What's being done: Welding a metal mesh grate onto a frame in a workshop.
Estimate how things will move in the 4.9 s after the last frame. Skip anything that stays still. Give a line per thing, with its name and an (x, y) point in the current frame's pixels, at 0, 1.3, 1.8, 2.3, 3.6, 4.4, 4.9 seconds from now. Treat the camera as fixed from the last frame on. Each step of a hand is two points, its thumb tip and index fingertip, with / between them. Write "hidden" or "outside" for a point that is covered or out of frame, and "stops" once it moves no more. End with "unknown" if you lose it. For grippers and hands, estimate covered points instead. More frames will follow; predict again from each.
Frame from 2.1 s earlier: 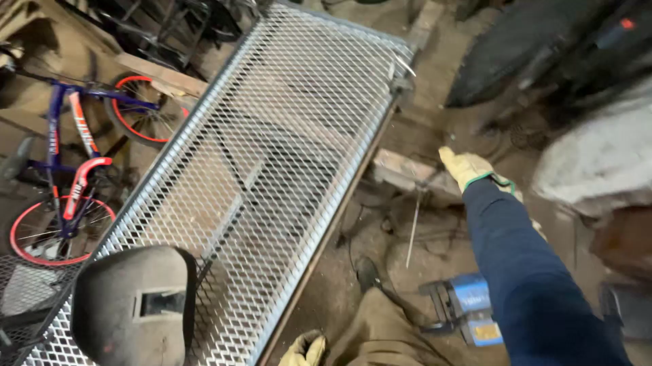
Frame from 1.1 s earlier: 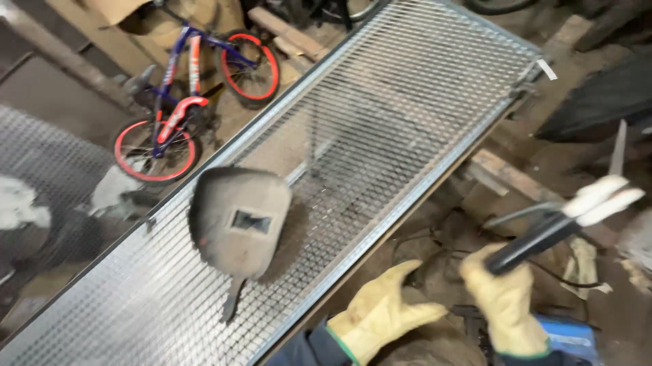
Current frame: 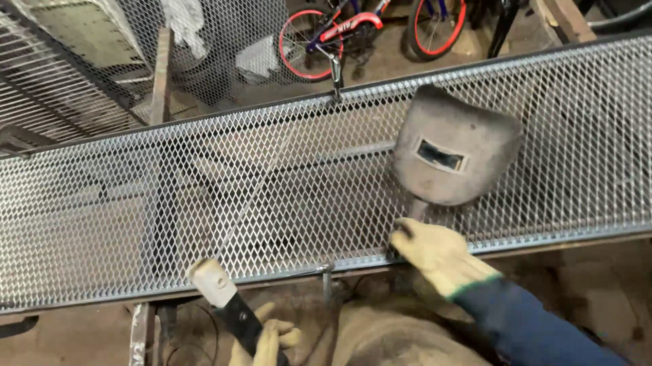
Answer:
black and white electrode holder with rod: hidden (280, 179) (286, 188) (288, 190) (290, 187) hidden hidden
dark handheld welding shield: (452, 148) (486, 88) (484, 104) (456, 115) (476, 103) (418, 137) (424, 140)
right hand: (395, 241)/(397, 227) (436, 161)/(431, 164) (427, 183)/(417, 195) (411, 189)/(404, 193) (422, 177)/(418, 194) (386, 203)/(382, 206) (393, 204)/(389, 208)

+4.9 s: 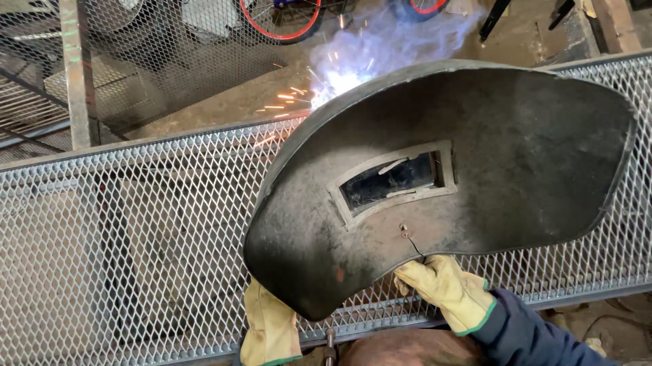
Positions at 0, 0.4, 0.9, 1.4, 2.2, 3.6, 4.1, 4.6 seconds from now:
black and white electrode holder with rod: hidden hidden (261, 247) (270, 250) (279, 241) (275, 273) (277, 270) (278, 242)
dark handheld welding shield: (430, 177) (432, 183) (527, 132) (542, 129) (527, 141) (433, 174) (437, 173) (545, 142)
right hand: (403, 264)/(399, 267) (405, 266)/(400, 268) (431, 250)/(421, 254) (455, 240)/(448, 260) (443, 255)/(439, 272) (411, 270)/(407, 273) (411, 270)/(407, 272) (439, 252)/(427, 264)

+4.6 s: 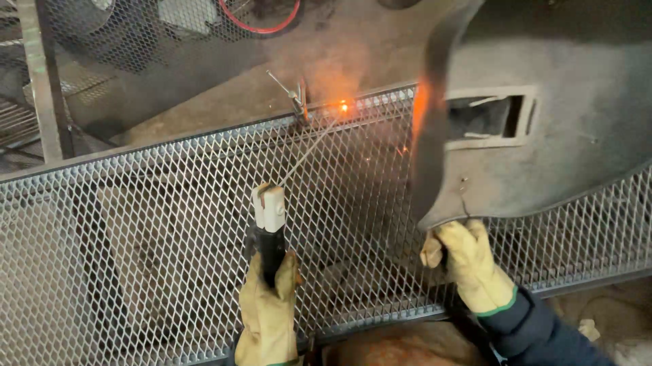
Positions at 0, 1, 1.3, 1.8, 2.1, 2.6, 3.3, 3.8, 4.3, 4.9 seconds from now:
black and white electrode holder with rod: (270, 234) (286, 226) (287, 221) (284, 239) (283, 242) (287, 241) (219, 259) outside outside (259, 270)
dark handheld welding shield: (530, 112) (521, 119) (462, 138) (457, 141) (454, 140) (456, 143) (514, 110) (489, 112) (492, 113) (518, 144)
left hand: (286, 263)/(277, 250) (295, 258)/(285, 247) (302, 248)/(291, 237) (304, 244)/(282, 230) (300, 245)/(283, 230) (306, 244)/(283, 227) (252, 282)/(243, 272) (352, 104)/(333, 118) outside (280, 299)/(269, 288)
right hand: (433, 230)/(422, 242) (445, 231)/(440, 252) (423, 243)/(414, 244) (418, 244)/(413, 245) (418, 245)/(413, 245) (421, 244)/(417, 248) (432, 232)/(425, 241) (431, 222)/(426, 236) (433, 223)/(429, 242) (448, 253)/(438, 271)

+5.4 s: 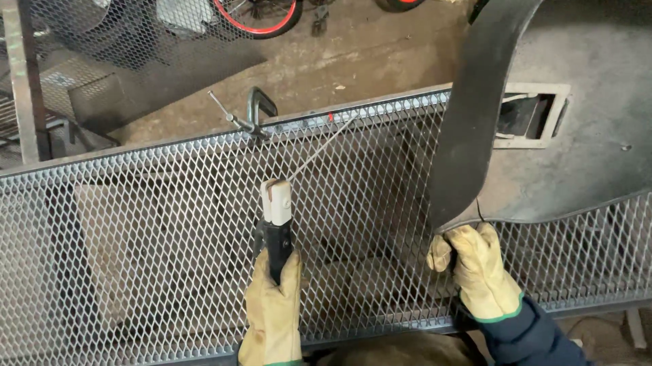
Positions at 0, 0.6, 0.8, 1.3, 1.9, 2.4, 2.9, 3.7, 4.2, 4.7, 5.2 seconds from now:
black and white electrode holder with rod: (277, 229) (280, 224) (281, 221) hidden hidden hidden (277, 221) (279, 226) (284, 223) (292, 210) (293, 235)
dark handheld welding shield: (540, 114) (534, 119) (489, 130) (439, 154) (440, 159) (449, 159) (589, 117) (553, 104) (545, 105) (482, 137) (468, 145)
left hand: (295, 260)/(278, 252) (296, 256)/(281, 243) (299, 251)/(281, 242) (294, 252)/(272, 234) (300, 256)/(286, 237) (299, 244)/(281, 226) (300, 260)/(293, 249) (300, 254)/(284, 245) (300, 256)/(285, 248) (310, 244)/(298, 237) (315, 236)/(299, 219)
right hand: (456, 234)/(445, 259) (455, 240)/(446, 257) (431, 243)/(428, 255) (414, 257)/(410, 254) (411, 257)/(408, 255) (418, 255)/(414, 256) (473, 231)/(465, 257) (463, 221)/(458, 249) (462, 228)/(454, 250) (433, 250)/(421, 251) (430, 253)/(427, 249)

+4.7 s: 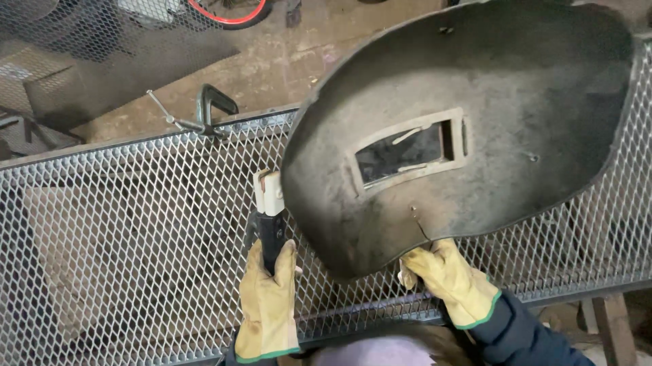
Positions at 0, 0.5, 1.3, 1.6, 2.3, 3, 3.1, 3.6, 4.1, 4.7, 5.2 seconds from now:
black and white electrode holder with rod: (269, 219) (272, 244) (276, 247) (274, 249) (282, 224) (279, 221) (280, 220) (280, 226) (287, 249) (291, 247) (293, 246)
dark handheld welding shield: (451, 137) (438, 145) (442, 149) (437, 151) (541, 113) (525, 114) (526, 113) (453, 141) (449, 142) (453, 145) (458, 147)
left hand: (289, 251)/(277, 245) (294, 243)/(277, 226) (290, 238)/(273, 220) (287, 239)/(266, 220) (293, 258)/(279, 250) (295, 252)/(281, 242) (297, 248)/(283, 239) (302, 244)/(289, 234) (306, 243)/(282, 224) (302, 240)/(291, 222) (313, 237)/(295, 217)
right hand: (410, 250)/(399, 252) (408, 254)/(405, 250) (411, 253)/(407, 258) (409, 254)/(405, 257) (456, 219)/(448, 242) (446, 229)/(442, 247) (449, 229)/(443, 251) (419, 250)/(412, 237) (416, 252)/(411, 253) (419, 249)/(415, 249) (421, 249)/(416, 249)

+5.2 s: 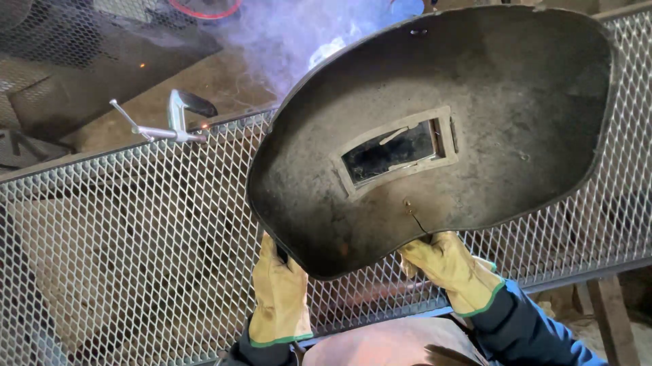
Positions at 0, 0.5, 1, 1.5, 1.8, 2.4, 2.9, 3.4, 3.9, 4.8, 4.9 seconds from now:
black and white electrode holder with rod: (279, 254) (270, 239) (231, 234) (243, 231) (254, 243) (254, 238) hidden hidden hidden (235, 249) (234, 255)
dark handheld welding shield: (428, 137) (429, 131) (508, 105) (485, 101) (481, 102) (465, 109) (391, 154) (407, 150) (412, 150) (433, 116) (475, 93)
left hand: (299, 243)/(279, 225) (288, 243)/(275, 226) (261, 258)/(260, 254) (269, 262)/(270, 257) (278, 270)/(263, 265) (277, 264)/(262, 257) (281, 278)/(274, 267) (270, 265)/(275, 247) (275, 259)/(281, 242) (272, 269)/(270, 266) (263, 275)/(262, 270)
right hand: (404, 242)/(400, 242) (403, 244)/(398, 238) (440, 215)/(434, 243) (427, 221)/(423, 246) (423, 227)/(419, 249) (412, 238)/(416, 253) (383, 262)/(380, 262) (395, 257)/(390, 254) (401, 257)/(396, 258) (402, 248)/(391, 233) (410, 230)/(406, 246)

